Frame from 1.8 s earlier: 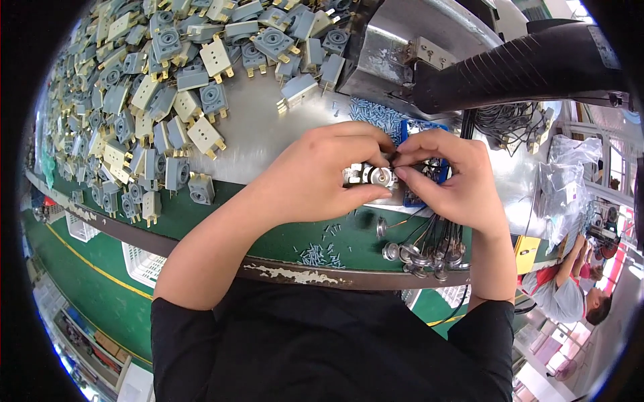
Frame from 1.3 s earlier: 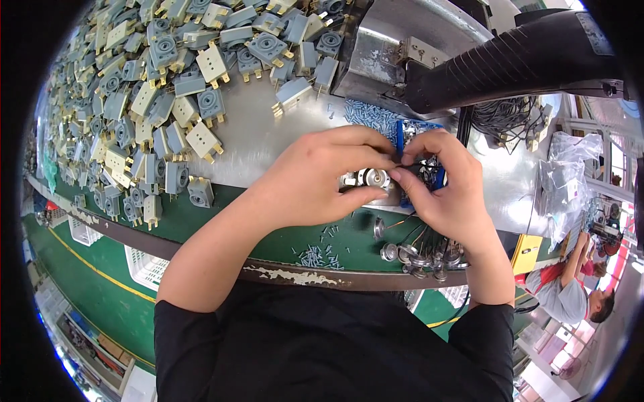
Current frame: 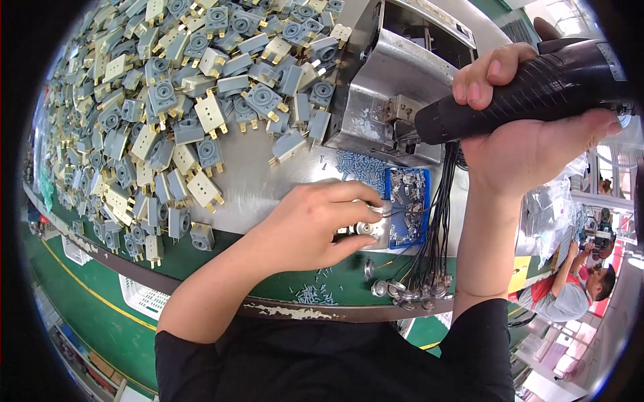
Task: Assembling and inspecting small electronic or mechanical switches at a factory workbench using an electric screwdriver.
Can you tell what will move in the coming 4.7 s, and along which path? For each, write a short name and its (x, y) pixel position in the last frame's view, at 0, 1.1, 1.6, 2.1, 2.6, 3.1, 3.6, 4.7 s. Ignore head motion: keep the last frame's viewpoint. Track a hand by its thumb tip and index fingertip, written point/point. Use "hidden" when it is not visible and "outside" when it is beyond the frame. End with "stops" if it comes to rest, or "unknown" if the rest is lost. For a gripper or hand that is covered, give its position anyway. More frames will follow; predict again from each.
black electric screwdriver: (528, 92) (520, 149) (504, 177) (516, 164) (501, 227) (495, 216) (489, 225) (544, 116)
right hand: (630, 174)/(507, 41) (620, 252)/(539, 49) (598, 307)/(514, 64) (609, 248)/(496, 58) (573, 355)/(541, 124) (577, 335)/(525, 114) (575, 314)/(509, 120) (639, 209)/(542, 27)

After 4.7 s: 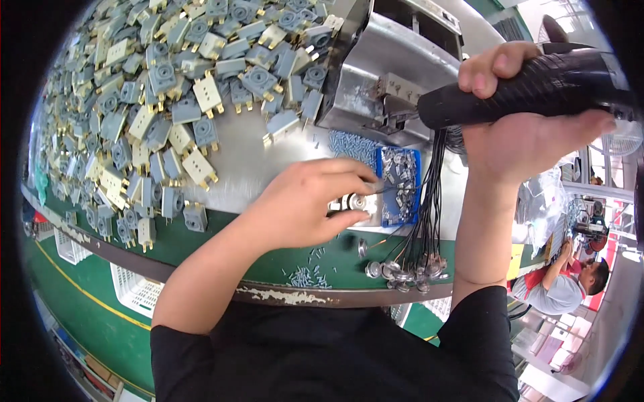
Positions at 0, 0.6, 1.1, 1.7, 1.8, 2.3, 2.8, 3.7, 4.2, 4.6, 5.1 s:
switch assembly with round metal cap and black lead: (352, 203) (353, 205) (356, 204) (355, 200) (354, 201) (356, 201) (355, 202) (365, 213) (359, 215) (350, 198) (538, 121)
black electric screwdriver: (528, 88) (526, 71) (519, 70) (470, 175) (457, 182) (463, 184) (445, 201) (527, 124) (504, 86) stops
left hand: (357, 216)/(363, 194) (359, 218)/(367, 196) (362, 219)/(367, 197) (365, 213)/(368, 190) (366, 213)/(366, 191) (367, 215)/(363, 192) (367, 213)/(365, 192) (365, 223)/(373, 200) (362, 226)/(367, 211) (359, 212)/(357, 187) (364, 254)/(354, 202)
right hand: (628, 160)/(522, 8) (604, 143)/(518, 6) (605, 116)/(497, 3) (594, 291)/(474, 34) (580, 317)/(469, 39) (572, 277)/(467, 54) (552, 270)/(434, 55) (590, 181)/(508, 52) (411, 205)/(418, 167) (373, 214)/(374, 185) (532, 130)/(524, 113)

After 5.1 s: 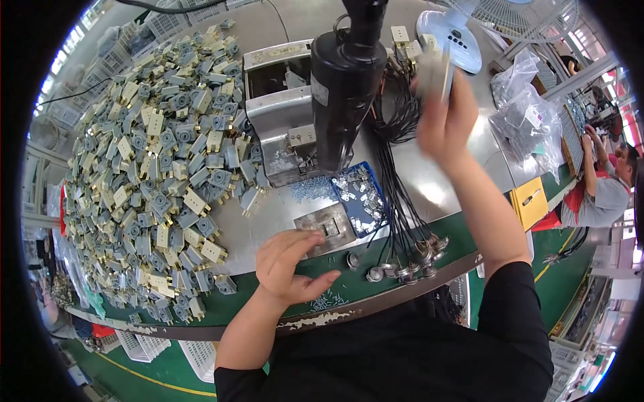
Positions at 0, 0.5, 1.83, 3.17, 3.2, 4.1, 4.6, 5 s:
switch assembly with round metal cap and black lead: (433, 72) (430, 49) hidden hidden hidden hidden hidden hidden
left hand: (342, 267)/(313, 233) (344, 270)/(335, 256) (355, 241)/(356, 231) (357, 245)/(359, 237) stops
right hand: (429, 86)/(419, 75) (425, 66)/(433, 64) (384, 214)/(376, 190) (370, 208)/(355, 183) (371, 208)/(355, 182) (369, 204)/(356, 179) (364, 205)/(351, 181) (367, 211)/(352, 188)

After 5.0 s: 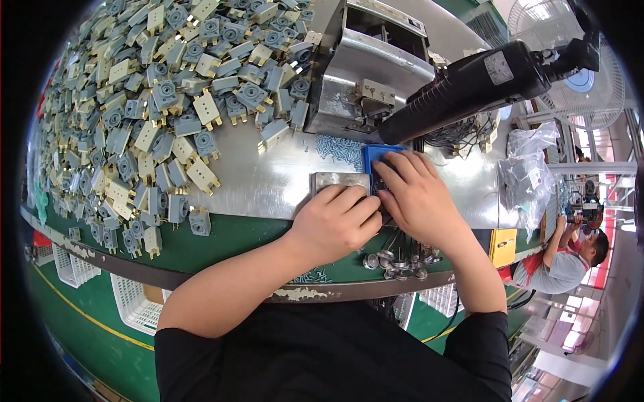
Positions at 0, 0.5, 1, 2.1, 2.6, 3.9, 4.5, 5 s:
grey and cream switch body: (274, 132) (274, 132) (274, 132) (271, 159) hidden hidden hidden hidden
clear plastic bag of springs: (525, 185) (525, 185) (525, 185) (525, 185) (525, 185) (331, 170) (247, 234) (249, 218)
bunch of small metal clips: (378, 183) hidden hidden (390, 200) stops
left hand: (362, 226)/(371, 215) (364, 226)/(370, 216) (365, 222)/(368, 217) (270, 170)/(265, 158) (239, 139)/(236, 126) (292, 342)/(335, 227) (184, 284)/(205, 251) (175, 264)/(194, 238)
right hand: (387, 195)/(380, 167) (390, 208)/(387, 179) (388, 198)/(382, 174) (460, 210)/(458, 191) (524, 213)/(523, 203) (532, 381)/(525, 362) (250, 364)/(180, 312) (227, 310)/(174, 260)

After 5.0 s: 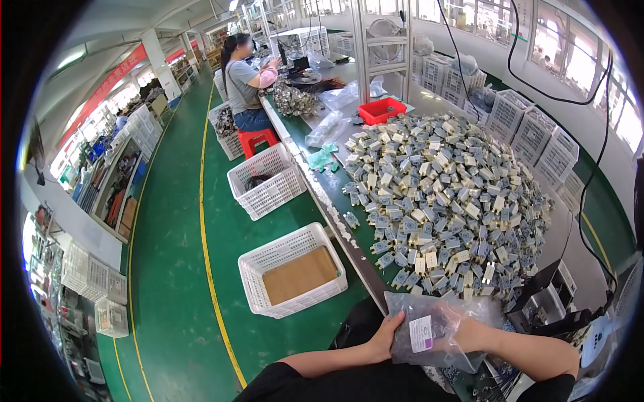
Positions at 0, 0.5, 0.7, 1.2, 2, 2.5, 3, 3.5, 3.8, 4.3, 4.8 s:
clear plastic bag of springs: (438, 330) (451, 324) (457, 321) (455, 296) (409, 271) (387, 270) (358, 284) (562, 358) hidden hidden hidden
left hand: (400, 310)/(418, 311) (422, 302)/(429, 304) (426, 303)/(435, 304) (417, 274)/(432, 274) (365, 263)/(384, 254) (344, 270)/(366, 259) (371, 281)/(386, 268) (483, 374)/(502, 358) (474, 355)/(477, 347) (465, 346)/(475, 337) (476, 380)/(489, 373)
right hand: (426, 351)/(427, 311) (442, 335)/(443, 304) (454, 321)/(455, 294) (482, 293)/(482, 285) (478, 313)/(481, 305) (486, 312)/(490, 299) (502, 328)/(505, 308) (581, 377)/(589, 367) unknown

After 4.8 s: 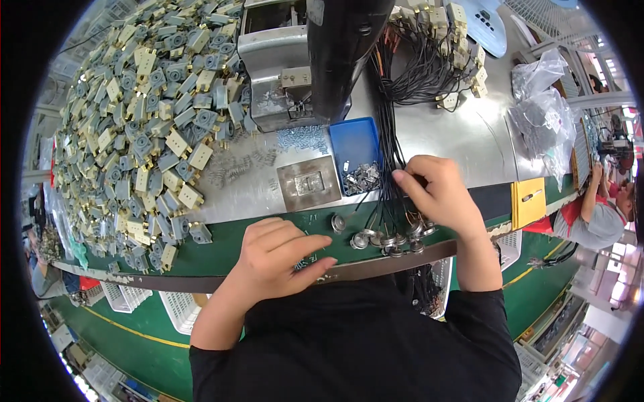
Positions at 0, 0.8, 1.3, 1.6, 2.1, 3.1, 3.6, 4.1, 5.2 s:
round metal capsule with black lead: hidden hidden hidden (465, 252) (289, 232) (290, 186) (297, 211) (294, 215) (278, 201)
left hand: (326, 257)/(325, 241) (340, 238)/(330, 228) (348, 238)/(335, 234) (349, 240)/(345, 225) (314, 258)/(319, 236) (292, 191)/(308, 175) (293, 228)/(311, 195) (315, 254)/(293, 208) (242, 188)/(278, 166)
right hand: (399, 177)/(411, 179) (388, 169)/(406, 174) (392, 166)/(405, 172) (403, 140)/(410, 159) (318, 186)/(313, 171) (331, 181)/(316, 173) (326, 212)/(327, 197) (319, 205)/(325, 199) (308, 199)/(284, 190)

